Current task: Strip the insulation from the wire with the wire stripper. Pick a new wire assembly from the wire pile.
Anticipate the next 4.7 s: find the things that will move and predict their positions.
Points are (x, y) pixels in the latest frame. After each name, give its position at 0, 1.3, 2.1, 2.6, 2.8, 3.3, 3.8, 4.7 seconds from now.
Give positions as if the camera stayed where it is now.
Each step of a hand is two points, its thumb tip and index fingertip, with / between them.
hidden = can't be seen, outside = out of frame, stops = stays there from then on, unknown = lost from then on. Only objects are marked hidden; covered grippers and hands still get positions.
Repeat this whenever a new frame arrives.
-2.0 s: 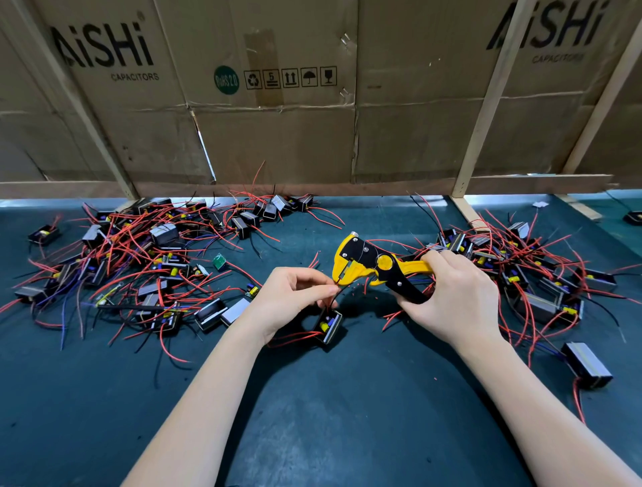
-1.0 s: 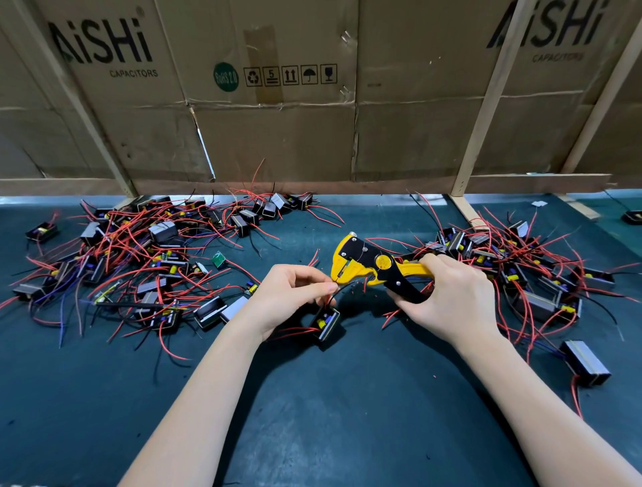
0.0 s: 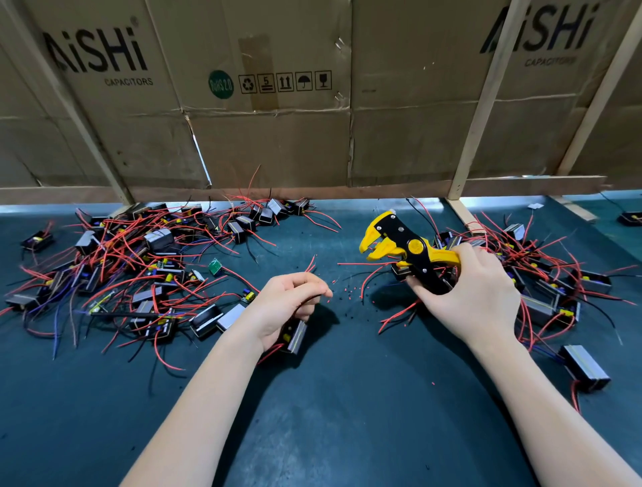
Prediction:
yellow and black wire stripper: (411, 248) (408, 254) (406, 255) (419, 243) (469, 230) (562, 237) (453, 245) (441, 249)
black module with red wires: (294, 335) (282, 339) (284, 339) (279, 343) (337, 313) hidden hidden hidden
left hand: (326, 289)/(329, 298) (312, 274)/(317, 282) (325, 286)/(320, 287) (314, 321)/(307, 315) (356, 256)/(354, 270) (299, 226)/(305, 218) (239, 244)/(237, 228) (252, 240)/(242, 254)
right hand: (411, 276)/(450, 264) (410, 283)/(446, 269) (410, 285)/(445, 268) (408, 272)/(443, 261) (445, 253)/(476, 248) (485, 234)/(492, 233) (418, 267)/(448, 254) (418, 269)/(448, 248)

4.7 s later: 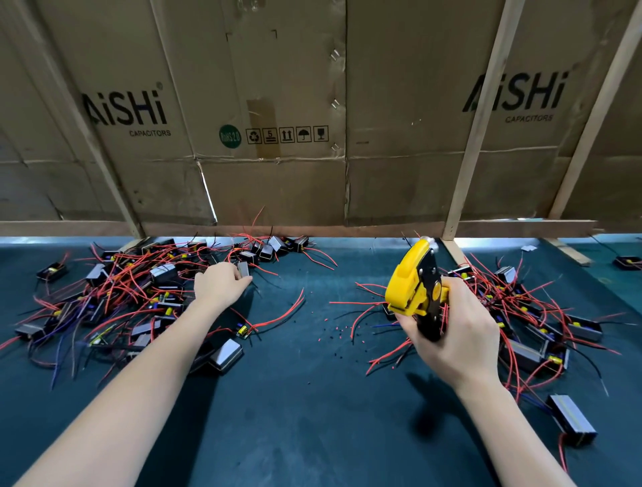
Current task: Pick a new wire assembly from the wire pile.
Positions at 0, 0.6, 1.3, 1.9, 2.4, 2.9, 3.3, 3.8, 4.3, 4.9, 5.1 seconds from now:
yellow and black wire stripper: (422, 288) (415, 284) (403, 284) (402, 281) (447, 272) (446, 269) (437, 278) (414, 273) (417, 266) (413, 274) (415, 280)
small black module with short wires: (243, 270) (248, 262) (288, 358) (294, 345) (292, 347) (264, 299) (250, 305) (232, 312) stops
black module with red, black and blue wires: hidden hidden hidden hidden hidden hidden hidden hidden hidden (294, 311) (301, 355)
left hand: (248, 274)/(237, 287) (245, 270)/(242, 270) (305, 349)/(288, 350) (310, 330)/(310, 327) (303, 361)/(307, 337) (272, 302)/(273, 283) (239, 271)/(234, 251) (241, 262)/(240, 255) (232, 253)/(238, 251) (292, 329)/(301, 320) (314, 364)/(311, 364)
right hand: (400, 309)/(431, 288) (397, 302)/(429, 284) (395, 302)/(427, 289) (389, 307)/(412, 296) (423, 288)/(448, 281) (421, 285)/(446, 283) (414, 293)/(443, 285) (400, 292)/(429, 278) (404, 287)/(431, 278) (402, 294)/(429, 287) (405, 299)/(432, 296)

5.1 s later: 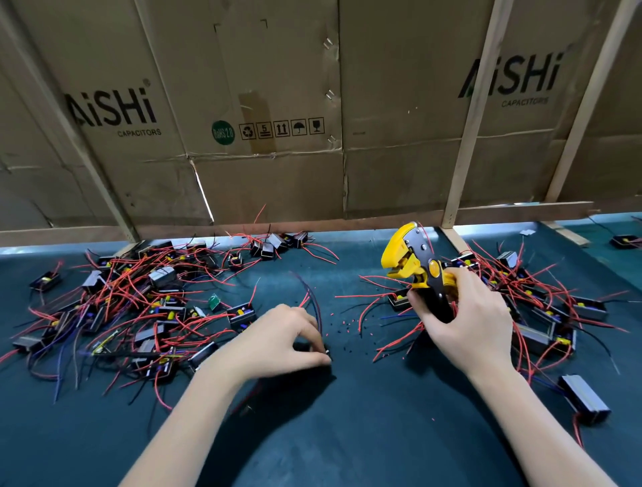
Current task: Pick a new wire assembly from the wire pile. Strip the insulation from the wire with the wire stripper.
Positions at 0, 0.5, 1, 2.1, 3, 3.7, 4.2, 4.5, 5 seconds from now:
yellow and black wire stripper: (423, 270) (410, 279) (402, 276) (402, 277) (377, 289) (376, 291) (376, 294) (375, 294) (392, 287)
black module with red, black and blue wires: (313, 350) (316, 355) (323, 359) (285, 335) hidden hidden hidden hidden hidden
left hand: (326, 358)/(323, 359) (311, 310)/(310, 320) (279, 351)/(296, 336) (348, 334)/(349, 333) (323, 304)/(332, 313) (325, 304)/(334, 316) (325, 307)/(335, 319) (326, 308)/(334, 322) (327, 312)/(335, 325)
right hand: (414, 290)/(440, 285) (408, 295)/(438, 280) (403, 292)/(433, 276) (405, 295)/(435, 281) (386, 312)/(418, 299) (386, 316)/(418, 306) (385, 323)/(416, 313) (387, 330)/(417, 326) (397, 312)/(430, 318)

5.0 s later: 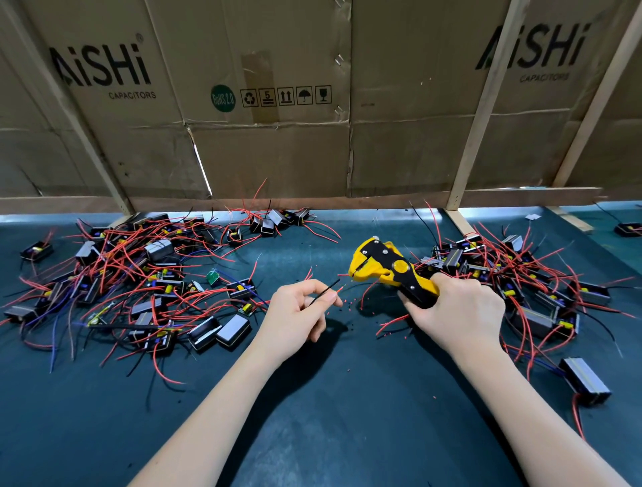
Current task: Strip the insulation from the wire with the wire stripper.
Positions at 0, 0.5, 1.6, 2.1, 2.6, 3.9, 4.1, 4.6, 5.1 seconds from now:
yellow and black wire stripper: (397, 269) (396, 269) (380, 271) (382, 272) (383, 273) (382, 276) (383, 279) (413, 268) (418, 255)
left hand: (332, 292)/(339, 306) (340, 298)/(337, 298) (329, 286)/(332, 308) (328, 287)/(334, 303) (329, 286)/(333, 304) (329, 288)/(333, 307) (332, 290)/(334, 308) (323, 298)/(320, 315) (306, 348)/(311, 330)
right hand: (402, 294)/(435, 301) (404, 297)/(439, 277) (390, 297)/(424, 279) (391, 297)/(422, 285) (391, 298)/(422, 290) (389, 302)/(419, 302) (388, 303)/(417, 302) (400, 297)/(438, 312) (417, 275)/(451, 264)

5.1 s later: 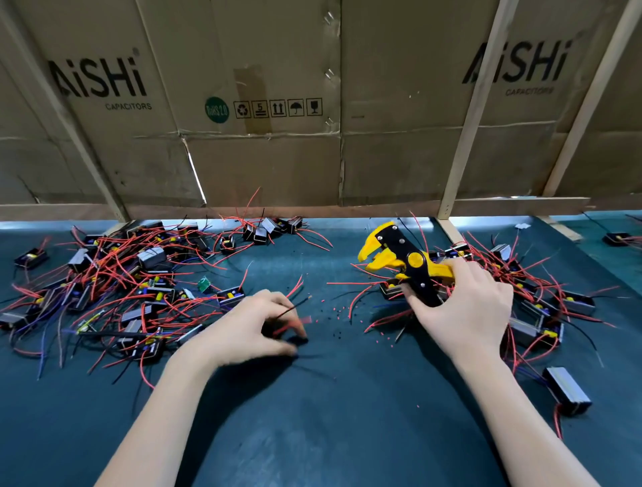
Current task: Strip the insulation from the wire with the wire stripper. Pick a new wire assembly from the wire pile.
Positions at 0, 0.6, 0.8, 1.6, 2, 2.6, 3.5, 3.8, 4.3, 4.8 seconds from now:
yellow and black wire stripper: (410, 262) (476, 245) (477, 240) (445, 260) (440, 260) (441, 262) (418, 265) (398, 268) (383, 291) (373, 294)
silver and black module with red wires: hidden hidden hidden hidden (240, 208) (338, 368) (320, 336) (321, 345) (321, 341) (322, 339)
left hand: (298, 354)/(303, 336) (414, 240)/(409, 206) (284, 224)/(288, 222) (204, 243)/(207, 242) (249, 176)/(254, 169) (334, 317)/(314, 335) (343, 329)/(344, 321) (333, 325)/(329, 317) (323, 318)/(325, 314) (325, 313)/(327, 314)
right hand: (408, 282)/(442, 271) (454, 258)/(488, 259) (447, 253)/(474, 258) (420, 265)/(412, 290) (414, 264)/(406, 290) (407, 267)/(407, 294) (390, 296)/(386, 284) (385, 302)/(403, 284) (398, 324)/(424, 303) (389, 328)/(416, 305)

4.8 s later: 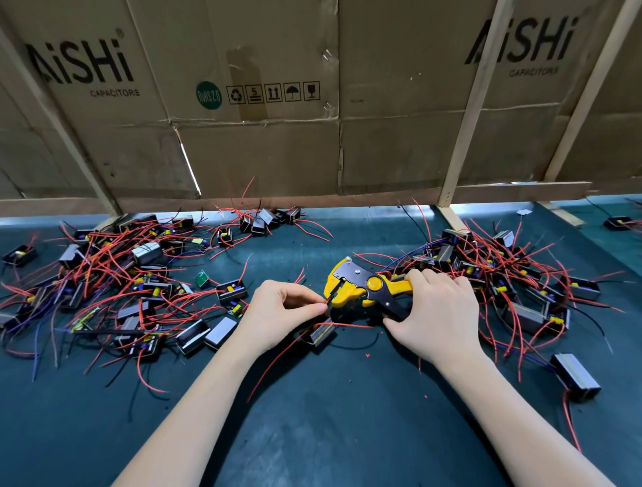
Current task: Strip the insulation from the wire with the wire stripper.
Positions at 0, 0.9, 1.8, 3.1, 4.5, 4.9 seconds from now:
silver and black module with red wires: (321, 334) (310, 325) (315, 326) (311, 336) (307, 334) (306, 327)
left hand: (323, 308)/(325, 309) (316, 302)/(319, 304) (326, 303)/(322, 303) (326, 297)/(328, 300) (316, 313)/(314, 306) (316, 304)/(313, 302)
right hand: (388, 321)/(415, 298) (382, 313)/(409, 304) (390, 320)/(416, 300) (377, 314)/(407, 297) (393, 322)/(416, 293) (381, 318)/(409, 291)

